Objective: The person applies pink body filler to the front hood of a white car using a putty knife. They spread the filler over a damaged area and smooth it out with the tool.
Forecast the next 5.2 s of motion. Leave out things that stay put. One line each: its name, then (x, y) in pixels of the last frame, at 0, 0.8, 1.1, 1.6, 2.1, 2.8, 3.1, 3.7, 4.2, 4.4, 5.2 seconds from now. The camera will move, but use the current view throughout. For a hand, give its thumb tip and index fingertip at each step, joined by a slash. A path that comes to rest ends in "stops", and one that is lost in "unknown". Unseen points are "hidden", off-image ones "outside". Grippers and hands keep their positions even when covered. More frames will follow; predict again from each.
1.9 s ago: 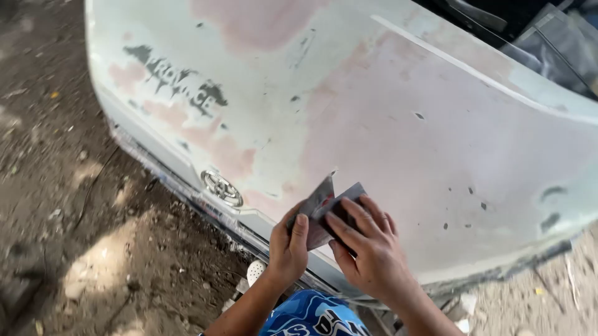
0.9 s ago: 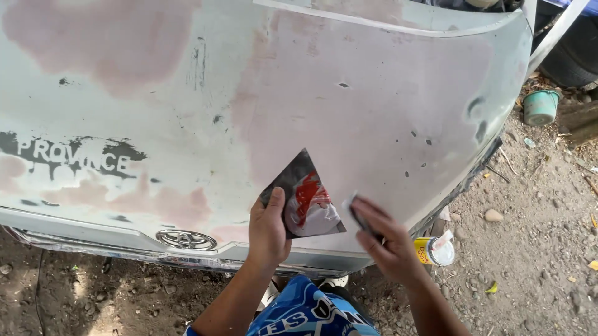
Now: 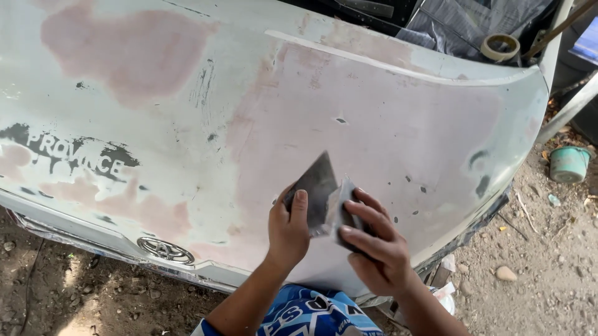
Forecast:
metal putty scraper blade: (313, 192) (298, 188) (308, 222) (300, 224) (309, 233) (304, 220) (304, 224) (282, 235) (276, 236) (258, 218) (314, 223)
metal putty scraper blade: (348, 216) (342, 230) (347, 249) (318, 244) (340, 253) (338, 240) (332, 246) (325, 276) (294, 258) (292, 265) (367, 242)
left hand: (301, 191)/(309, 184) (286, 205)/(288, 182) (281, 212)/(296, 209) (288, 239)/(295, 217) (285, 218)/(301, 213) (290, 221)/(299, 211) (292, 230)/(301, 214) (256, 223)/(272, 220) (262, 248)/(270, 225) (239, 233)/(246, 212) (302, 217)/(310, 223)
right hand: (348, 251)/(337, 231) (339, 266)/(328, 247) (356, 267)/(341, 234) (315, 275)/(304, 253) (340, 280)/(334, 253) (335, 273)/(332, 250) (328, 279)/(323, 255) (327, 284)/(319, 254) (282, 295)/(270, 269) (284, 302)/(271, 282) (351, 274)/(349, 250)

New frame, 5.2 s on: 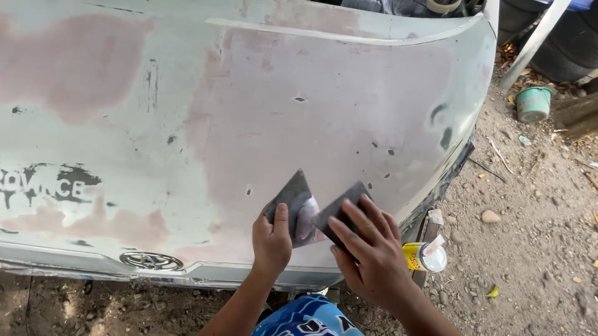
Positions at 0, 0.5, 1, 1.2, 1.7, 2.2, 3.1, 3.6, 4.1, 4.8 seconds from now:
metal putty scraper blade: (295, 208) (323, 197) (325, 186) (314, 179) (298, 136) (294, 154) (301, 154) (292, 174) (306, 158) (311, 180)
metal putty scraper blade: (347, 216) (365, 192) (369, 207) (374, 186) (321, 186) (351, 160) (328, 171) (351, 181) (325, 197) (352, 201)
left hand: (282, 204)/(292, 209) (308, 193)/(318, 193) (301, 175)/(312, 171) (293, 171)/(307, 170) (282, 151)/(285, 134) (272, 142)/(284, 137) (288, 157)/(293, 149) (269, 164)/(284, 162) (287, 178)/(289, 156) (296, 178)/(300, 168)
right hand: (336, 250)/(330, 226) (361, 224)/(355, 199) (370, 218)/(361, 189) (365, 204)/(359, 179) (317, 215)/(306, 197) (343, 179)/(339, 155) (326, 203)/(317, 183) (344, 202)/(332, 180) (324, 228)/(310, 210) (347, 233)/(335, 216)

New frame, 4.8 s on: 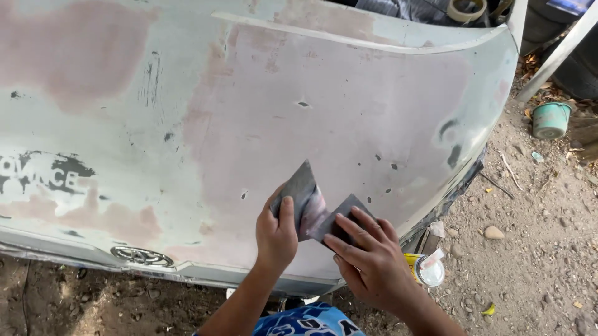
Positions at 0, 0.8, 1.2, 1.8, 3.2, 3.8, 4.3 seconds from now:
metal putty scraper blade: (302, 199) (262, 240) (249, 247) (212, 234) (210, 246) (221, 260) (229, 246)
metal putty scraper blade: (343, 225) (290, 273) (295, 279) (242, 288) (234, 282) (244, 264) (234, 304)
left hand: (286, 197)/(292, 185) (247, 237)/(259, 225) (224, 233)/(241, 232) (196, 249)/(205, 225) (194, 247)/(208, 230) (205, 278)/(217, 253) (213, 250)/(225, 237)
right hand: (336, 258)/(324, 240) (282, 302)/(274, 278) (286, 302)/(281, 273) (235, 325)/(223, 302) (229, 310)/(221, 287) (243, 291)/(237, 263) outside/(210, 324)

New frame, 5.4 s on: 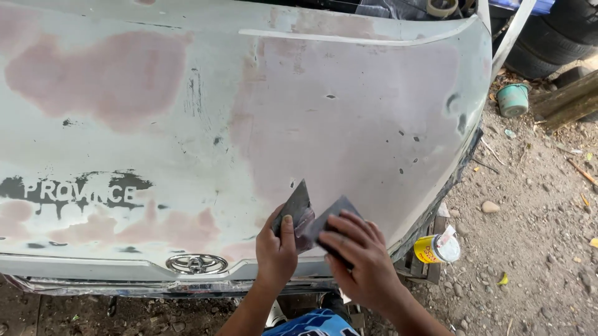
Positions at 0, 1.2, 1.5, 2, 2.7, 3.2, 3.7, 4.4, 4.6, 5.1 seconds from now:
metal putty scraper blade: (296, 214) (316, 213) (303, 210) (301, 205) (299, 212) (314, 201) (307, 210) (303, 203) (305, 207) (307, 212)
metal putty scraper blade: (335, 227) (352, 231) (357, 219) (340, 216) (348, 242) (334, 219) (348, 237) (341, 218) (340, 220) (343, 233)
left hand: (287, 218)/(288, 206) (293, 199)/(305, 196) (282, 199)/(289, 194) (293, 209)/(298, 199) (274, 202)/(287, 196) (305, 214)/(308, 196) (283, 199)/(291, 194) (293, 204)/(295, 195) (297, 207)/(300, 200) (282, 202)/(296, 197)
right hand: (328, 257)/(320, 238) (359, 249)/(353, 222) (352, 238)/(349, 212) (334, 247)/(326, 227) (346, 248)/(335, 223) (329, 251)/(318, 232) (353, 247)/(342, 221) (332, 248)/(325, 227) (332, 248)/(324, 229) (350, 246)/(339, 218)

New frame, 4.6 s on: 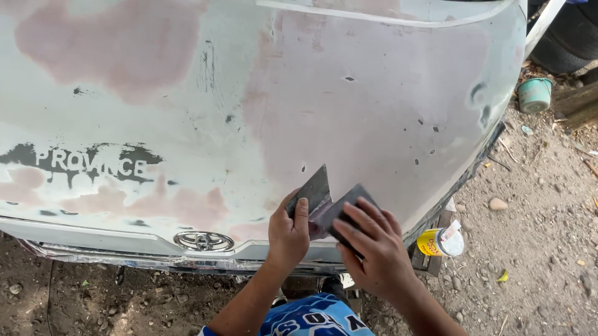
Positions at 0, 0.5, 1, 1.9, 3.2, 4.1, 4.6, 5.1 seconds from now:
metal putty scraper blade: (313, 200) (314, 206) (298, 191) (318, 194) (310, 195) (308, 211) (302, 202) (307, 207)
metal putty scraper blade: (349, 217) (352, 231) (336, 232) (338, 217) (345, 208) (369, 217) (329, 227) (368, 224)
left hand: (304, 200)/(308, 193) (289, 194)/(303, 189) (281, 204)/(289, 184) (307, 208)/(313, 190) (299, 196)/(303, 189) (288, 207)/(298, 204) (289, 216)/(291, 194) (285, 198)/(291, 190)
right hand: (339, 245)/(332, 225) (359, 245)/(348, 215) (332, 260)/(322, 237) (331, 253)/(319, 230) (339, 239)/(334, 215) (361, 237)/(355, 209) (328, 262)/(316, 243) (364, 244)/(357, 222)

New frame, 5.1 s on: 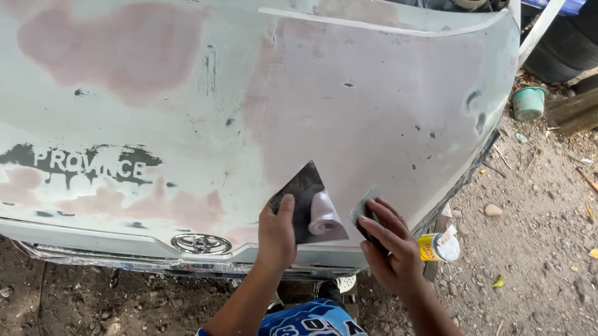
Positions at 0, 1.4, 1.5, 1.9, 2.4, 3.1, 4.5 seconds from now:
metal putty scraper blade: (309, 205) (312, 181) (322, 202) (310, 196) (317, 192) (325, 204) (331, 207)
metal putty scraper blade: (370, 222) (346, 224) (355, 221) (369, 213) (354, 218) (365, 227) (386, 193)
left hand: (288, 196)/(293, 188) (302, 194)/(302, 176) (314, 197)/(317, 188) (288, 187)/(299, 181) (304, 199)/(307, 187) (302, 191)/(315, 188) (309, 199)/(319, 197)
right hand: (366, 242)/(359, 220) (342, 253)/(330, 236) (345, 253)/(338, 235) (360, 234)/(354, 211) (348, 239)/(349, 214) (368, 245)/(357, 216) (412, 207)/(401, 175)

